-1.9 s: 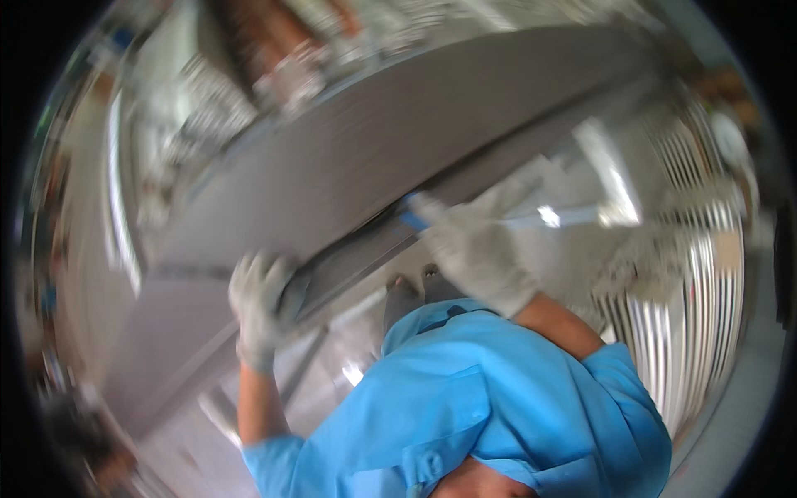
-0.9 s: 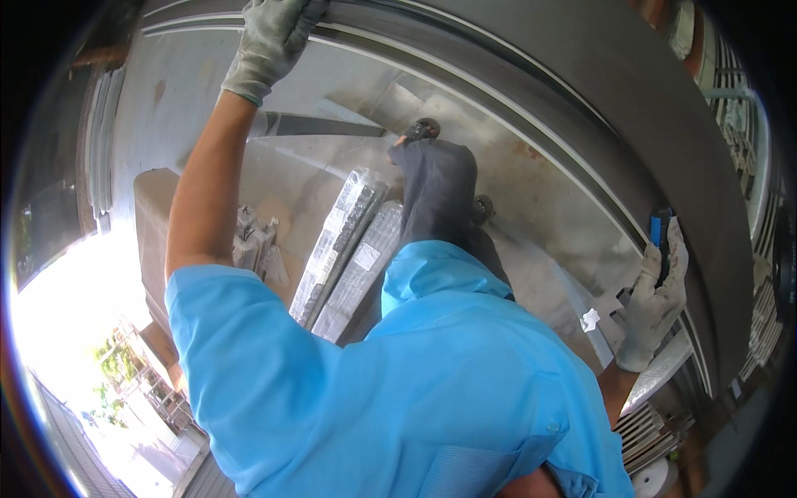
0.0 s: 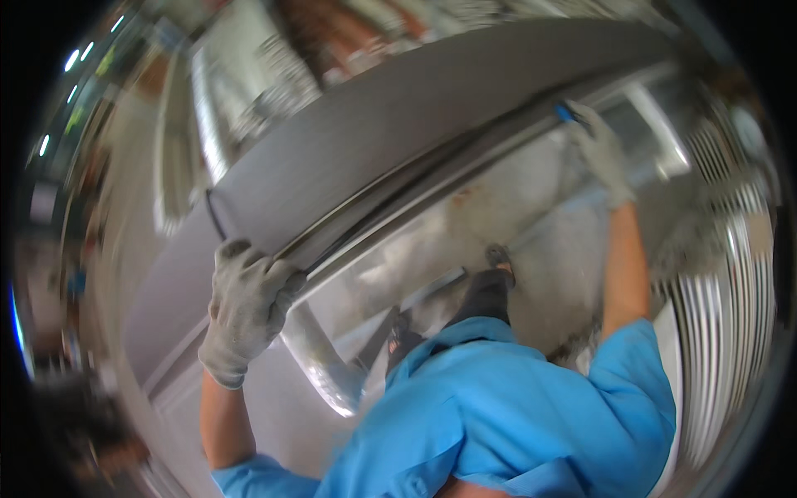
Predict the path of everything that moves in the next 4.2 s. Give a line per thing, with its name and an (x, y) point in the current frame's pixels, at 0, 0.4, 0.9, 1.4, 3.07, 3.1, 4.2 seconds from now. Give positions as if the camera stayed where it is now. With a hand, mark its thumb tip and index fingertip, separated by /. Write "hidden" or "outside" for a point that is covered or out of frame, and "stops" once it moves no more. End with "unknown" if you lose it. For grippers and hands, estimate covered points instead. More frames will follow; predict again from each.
blue-handled cutter: (570, 117) (596, 166) (601, 95) (598, 90) (402, 192) (402, 189) (430, 174)
black rubber seal strip: (411, 187) (420, 161) (457, 140) (447, 149) (347, 207) (348, 206) (244, 296)
left hand: (311, 282)/(304, 274) (296, 249)/(286, 249) (277, 259)/(273, 260) (285, 261)/(275, 261) (293, 249)/(290, 242) (286, 250)/(285, 242) (179, 374)/(172, 370)
right hand: (574, 124)/(573, 103) (598, 174)/(603, 158) (602, 95)/(606, 88) (598, 83)/(599, 81) (405, 201)/(415, 176) (404, 202)/(414, 177) (419, 179)/(431, 161)

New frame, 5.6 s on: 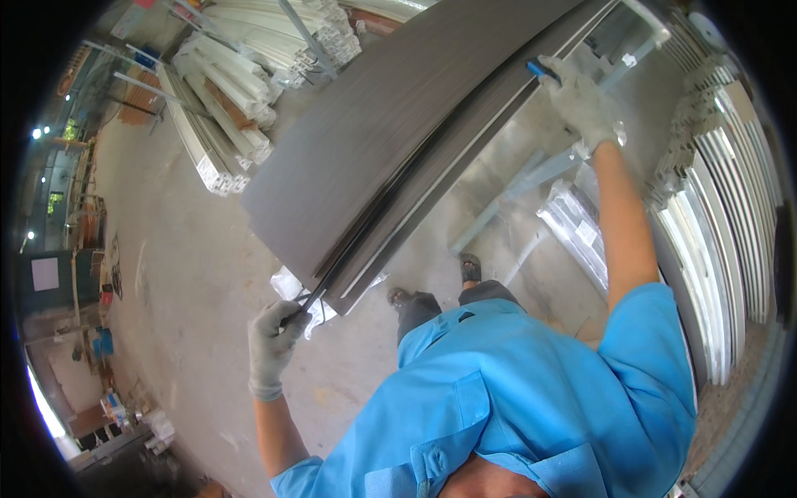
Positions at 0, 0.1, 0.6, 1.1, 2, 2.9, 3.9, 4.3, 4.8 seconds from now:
blue-handled cutter: (540, 72) (536, 68) (444, 170) (496, 149) (517, 89) (379, 227) (296, 315) (308, 247) (327, 250)
black rubber seal strip: (430, 143) (415, 151) (348, 211) (292, 224) (398, 175) (314, 222) (288, 235) (302, 210) (325, 173)
left hand: (305, 318)/(302, 316) (305, 310)/(301, 306) (318, 307)/(312, 301) (324, 319)/(318, 314) (314, 316)/(312, 311) (318, 320)/(317, 315) (307, 297)/(315, 287) (328, 283)/(325, 254) (311, 257)/(306, 249)
right hand: (539, 72)/(540, 58) (539, 66)/(541, 52) (445, 178)/(455, 149) (494, 157)/(510, 136) (517, 91)/(523, 75) (381, 238)/(390, 206) (301, 335)/(292, 297) (329, 259)/(282, 234) (340, 256)/(322, 244)

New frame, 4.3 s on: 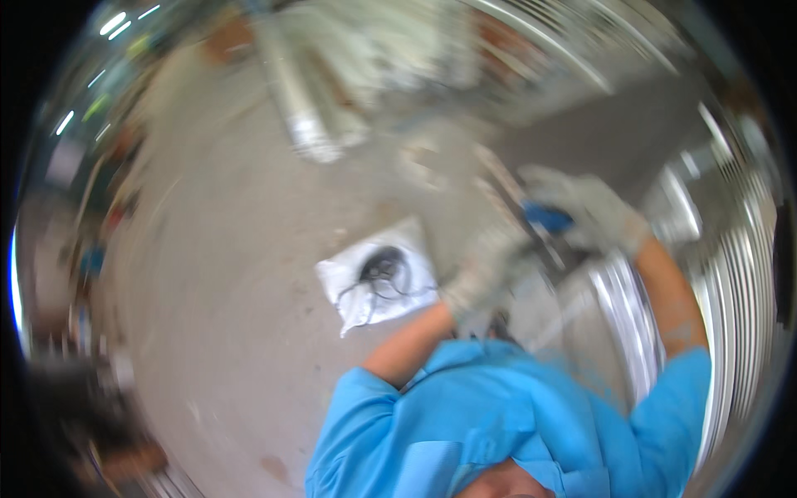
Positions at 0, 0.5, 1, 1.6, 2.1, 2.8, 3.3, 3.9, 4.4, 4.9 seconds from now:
blue-handled cutter: (548, 218) (540, 230) (606, 210) (579, 291) (536, 298) (516, 311) (516, 306) (583, 327) (654, 320) (695, 340)
black rubber seal strip: (637, 184) (655, 172) (689, 189) (689, 189) (643, 177) (604, 227) (516, 92) stops
coiled black rubber strip: (385, 271) (385, 271) (385, 271) (385, 271) (381, 275) (421, 276) (436, 306) (356, 244) (557, 312) (647, 297)
left hand: (526, 261)/(535, 233) (511, 233)/(509, 224) (566, 246)/(551, 202) (562, 295)/(554, 267) (507, 281)/(503, 264) (456, 293)/(458, 299) (468, 321)/(469, 334) (441, 246)/(448, 228) (643, 333)/(635, 343) (704, 311)/(696, 314)
right hand: (558, 235)/(529, 197) (548, 240)/(540, 223) (599, 214)/(587, 181) (600, 317)/(586, 282) (548, 322)/(536, 299) (513, 332)/(522, 315) (526, 327)/(532, 317) (578, 336)/(573, 341) (649, 326)/(651, 314) (697, 330)/(693, 323)

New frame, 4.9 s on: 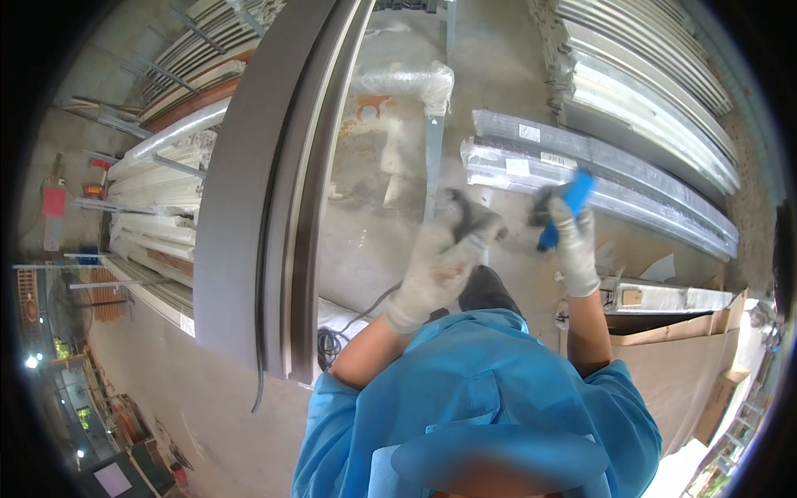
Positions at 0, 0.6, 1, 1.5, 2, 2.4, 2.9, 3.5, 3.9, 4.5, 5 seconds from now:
blue-handled cutter: (567, 209) (553, 55) (537, 4) outside outside outside outside outside outside outside outside
long dark grey panel: (247, 137) (247, 137) (247, 137) (247, 137) (247, 137) (247, 137) (247, 137) (247, 137) (247, 137) (330, 1) (318, 30)
coiled black rubber strip: (461, 224) (551, 170) outside (407, 70) (396, 128) (416, 102) stops
left hand: (491, 233)/(498, 228) (477, 222)/(468, 218) (368, 11)/(370, 20) (402, 83)/(396, 84) (403, 114)/(395, 112) (407, 59)/(392, 63) (323, 14)/(298, 24) (306, 14)/(293, 17) (303, 19)/(298, 21) outside/(293, 6) outside

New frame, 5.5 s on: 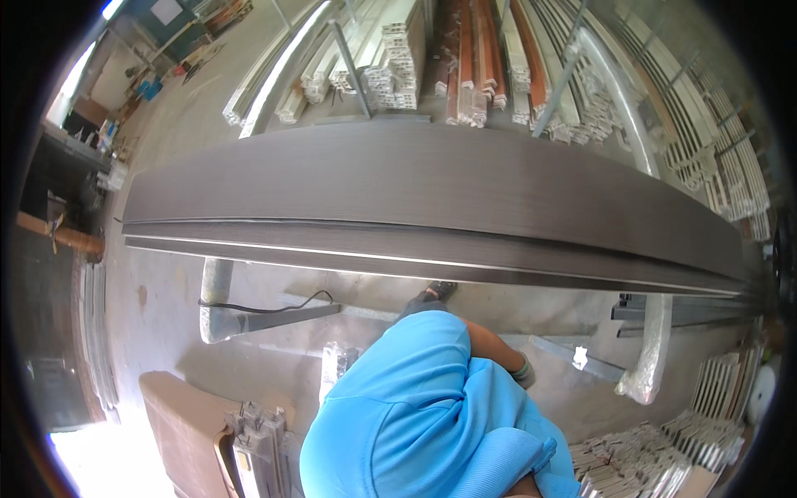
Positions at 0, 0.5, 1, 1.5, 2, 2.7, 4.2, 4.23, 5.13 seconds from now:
blue-handled cutter: hidden hidden hidden (478, 455) (474, 421) hidden hidden hidden hidden
long dark grey panel: (423, 178) (423, 178) (423, 178) (423, 178) (423, 178) (423, 178) (390, 173) (390, 171) (461, 182)
black rubber seal strip: (423, 228) (423, 228) (423, 228) (423, 228) (423, 228) (423, 228) (381, 226) (382, 225) hidden
left hand: (515, 405)/(509, 397) (577, 419)/(571, 415) (548, 390)/(545, 386) (498, 408)/(494, 405) (514, 436)/(508, 432) (526, 364)/(525, 362) (338, 266)/(366, 278) (344, 264)/(371, 275) (344, 257)/(360, 262)
right hand: (530, 408)/(526, 412) (542, 382)/(536, 386) (531, 401)/(524, 404) (478, 438)/(466, 437) (477, 417)/(473, 408) (496, 414)/(497, 406) (577, 152)/(588, 160) (578, 152)/(591, 156) (637, 219)/(648, 182)

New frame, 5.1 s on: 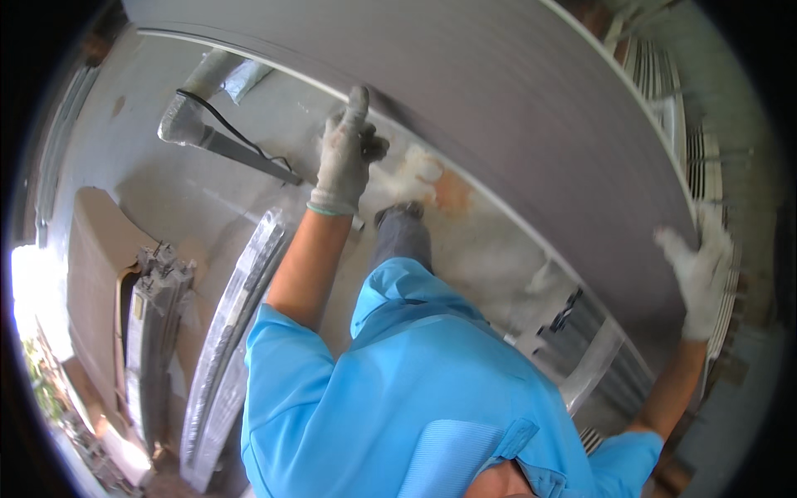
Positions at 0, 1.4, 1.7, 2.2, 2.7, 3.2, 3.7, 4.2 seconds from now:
long dark grey panel: (511, 106) (485, 249) (472, 365) (307, 458) (266, 468) (281, 497) outside outside
left hand: (362, 91)/(371, 111) (334, 195)/(422, 133) (326, 314)/(411, 210) (243, 404)/(264, 338) (224, 436)/(213, 371) outside/(213, 453) outside outside
right hand: (664, 234)/(686, 213) (612, 448)/(646, 414) (618, 490)/(642, 472) outside outside unknown

